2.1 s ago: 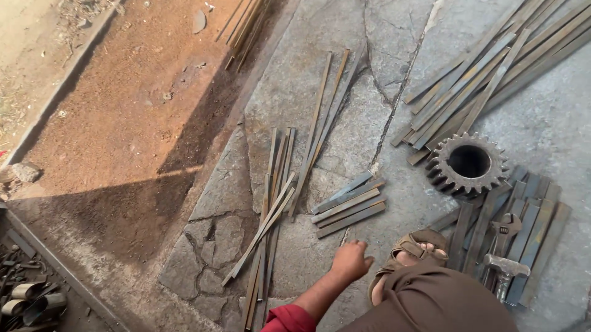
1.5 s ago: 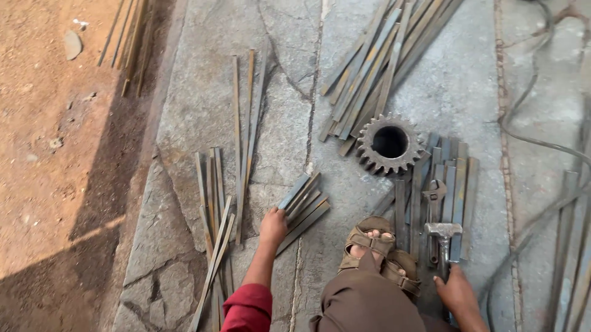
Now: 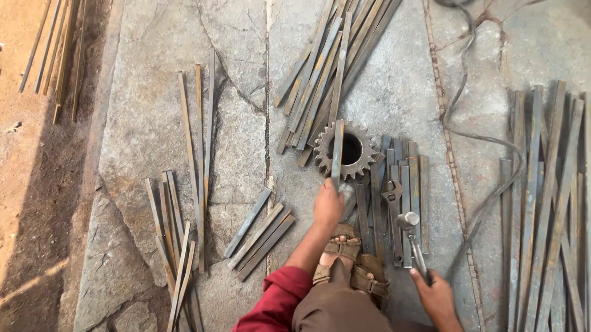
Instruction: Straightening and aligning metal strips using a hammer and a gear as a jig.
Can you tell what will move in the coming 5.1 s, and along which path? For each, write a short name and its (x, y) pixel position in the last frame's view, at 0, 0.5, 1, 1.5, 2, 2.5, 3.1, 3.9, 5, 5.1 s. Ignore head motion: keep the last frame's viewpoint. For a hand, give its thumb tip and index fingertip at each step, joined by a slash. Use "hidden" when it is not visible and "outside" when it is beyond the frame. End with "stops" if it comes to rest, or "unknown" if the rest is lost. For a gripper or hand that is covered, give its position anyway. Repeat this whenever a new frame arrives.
steel hammer: (415, 243) (390, 173) (379, 153) (374, 141) (381, 161) (381, 174) (388, 158) (379, 152) (389, 241) (389, 241)
short dark steel strip: (338, 153) (345, 152) (348, 157) (350, 157) (348, 166) (360, 141) (340, 155) (342, 151) (339, 176) (338, 177)
left hand: (347, 192)/(332, 184) (340, 177)/(337, 190) (342, 182)/(336, 199) (339, 188)/(334, 203) (343, 192)/(338, 203) (357, 144)/(366, 150) (341, 192)/(338, 192) (333, 174)/(340, 190) (341, 163)/(349, 154) (343, 163)/(346, 158)
right hand: (415, 272)/(424, 276) (382, 199)/(383, 196) (376, 179)/(385, 178) (372, 176)/(382, 178) (382, 192)/(394, 191) (384, 207)/(395, 206) (391, 203)/(398, 208) (381, 180)/(391, 179) (390, 281)/(401, 281) (391, 280)/(401, 281)

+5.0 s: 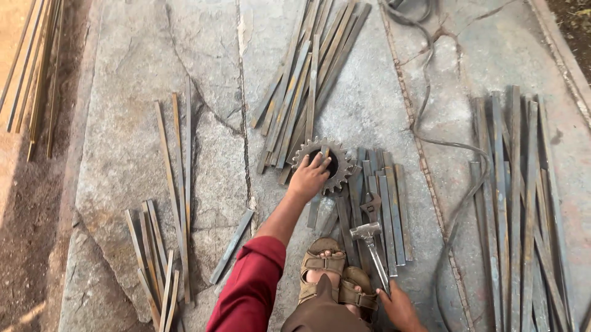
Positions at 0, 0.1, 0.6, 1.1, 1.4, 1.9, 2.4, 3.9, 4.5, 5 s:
steel hammer: (373, 249) (373, 249) (372, 247) (372, 252) (374, 252) (394, 199) (376, 148) (379, 266) (373, 253) (366, 253)
short dark steel strip: (319, 189) (319, 191) (345, 167) (345, 157) (344, 157) (324, 170) (323, 174) (571, 297) (526, 300) (492, 302)
short grey steel strip: (241, 258) (241, 258) (241, 258) (241, 258) (241, 258) (241, 258) (241, 258) (241, 258) (255, 250) (278, 226)
left hand: (320, 176)/(327, 167) (322, 176)/(324, 171) (331, 181)/(335, 181) (340, 163)/(347, 168) (342, 161)/(348, 166) (317, 204)/(314, 203) (314, 206)/(314, 206) (293, 266)/(282, 255) (264, 275)/(242, 266) (272, 241)/(272, 238)
right hand: (378, 289)/(388, 289) (378, 288)/(389, 288) (377, 288)/(386, 286) (376, 290)/(384, 289) (378, 291)/(385, 291) (396, 254)/(404, 247) (367, 192)/(375, 190) (519, 296)/(543, 294) (380, 300)/(387, 286) (374, 297)/(380, 288)

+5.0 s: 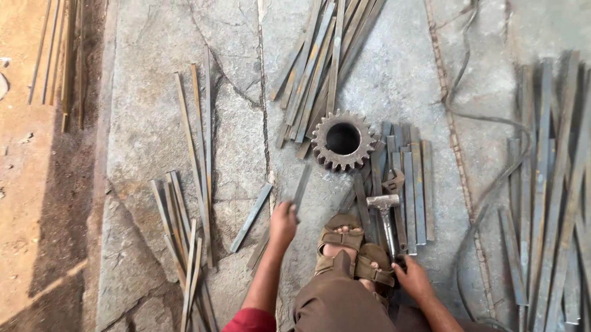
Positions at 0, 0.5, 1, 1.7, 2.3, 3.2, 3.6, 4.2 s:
steel hammer: (387, 221) (392, 225) (390, 222) (403, 212) (367, 156) (364, 115) (354, 119) (402, 158)
short grey steel strip: (299, 192) (368, 155) (363, 130) (349, 142) (350, 137) (344, 144) (345, 140) (337, 152)
left hand: (293, 205)/(293, 202) (362, 168)/(368, 171) (360, 134)/(367, 142) (346, 169)/(342, 177) (342, 164)/(337, 174) (341, 171)/(337, 186) (343, 167)/(340, 183) (326, 161)/(318, 171)
right hand: (392, 263)/(399, 255) (397, 267)/(404, 256) (397, 267)/(401, 260) (409, 260)/(410, 248) (379, 183)/(389, 180) (374, 142)/(385, 146) (365, 150)/(378, 149) (401, 194)/(404, 199)

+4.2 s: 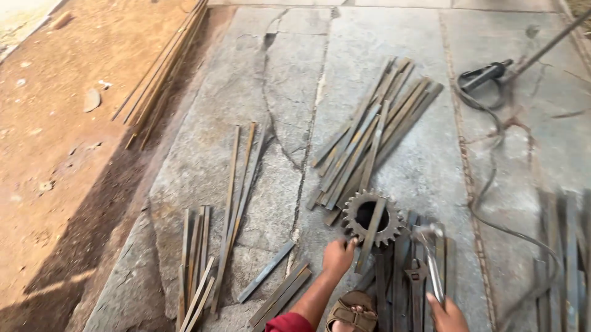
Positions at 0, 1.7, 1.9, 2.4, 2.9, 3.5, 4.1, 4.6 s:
steel hammer: (430, 255) (460, 319) (463, 331) outside (449, 301) (401, 238) (408, 228) (398, 234)
short grey steel strip: (370, 234) (379, 217) (386, 217) (393, 213) (378, 231) (374, 223) (375, 232) (377, 239)
left hand: (359, 240)/(349, 248) (373, 232)/(377, 234) (381, 222)/(387, 228) (391, 216)/(397, 222) (369, 268)/(362, 261) (367, 248)/(347, 246) (368, 257)/(355, 257) (368, 256)/(354, 257)
right hand: (428, 292)/(431, 300) outside outside outside outside (403, 277)/(413, 275) (407, 269)/(414, 270) (403, 274)/(414, 272)

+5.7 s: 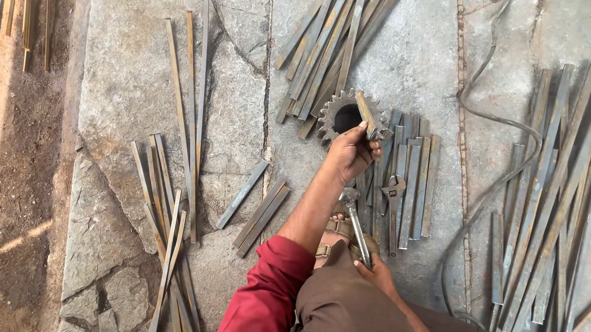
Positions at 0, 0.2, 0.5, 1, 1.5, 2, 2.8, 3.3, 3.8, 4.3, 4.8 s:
steel hammer: (356, 221) (355, 218) (363, 214) (388, 137) (367, 121) (406, 79) (402, 92) (394, 144) (393, 151) stops
short grey steel strip: (366, 114) (367, 115) (354, 131) (355, 113) (352, 115) (356, 131) (357, 135) (362, 134) (376, 110) (373, 108) (366, 109)
left hand: (362, 121)/(370, 128) (364, 122)/(372, 129) (352, 160)/(347, 159) (345, 144)/(321, 147) (344, 145)/(323, 146) (346, 164)/(327, 168) (345, 167)/(329, 173) (357, 150)/(362, 156) (372, 121)/(380, 124) (370, 120)/(381, 123) (358, 118)/(384, 118)
right hand: (356, 263)/(366, 265) (357, 257)/(360, 260) (367, 259)/(365, 257) (386, 180)/(395, 177) (381, 165)/(391, 162) (400, 131)/(418, 124) (394, 153)/(404, 155) (393, 189)/(406, 184) (393, 195)/(407, 181) (393, 195)/(408, 175) (394, 196)/(408, 184)

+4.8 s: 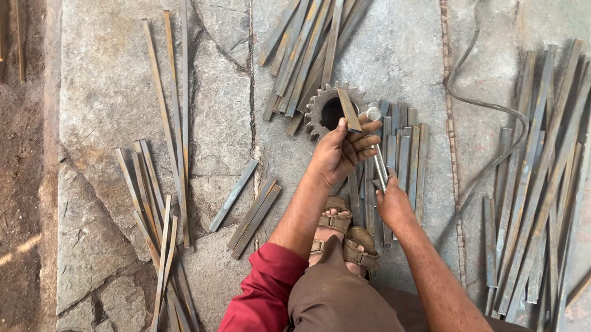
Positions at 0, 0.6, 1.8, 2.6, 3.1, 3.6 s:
steel hammer: (377, 148) (386, 129) (396, 213) (367, 194) (379, 198) (374, 199)
short grey steel strip: (349, 109) (329, 129) hidden (470, 242) stops
short bluish steel strip: (234, 195) (234, 195) (234, 195) (224, 190) (326, 137) (328, 115)
left hand: (341, 119)/(366, 118) (328, 156)/(320, 160) (379, 231)/(378, 223) (215, 211)/(212, 208) (318, 151)/(320, 148) (326, 120)/(336, 119)
right hand: (381, 193)/(394, 180) (383, 186)/(390, 188) (433, 225)/(433, 227) (363, 233)/(377, 222) (372, 240)/(387, 226) (370, 240)/(384, 224)

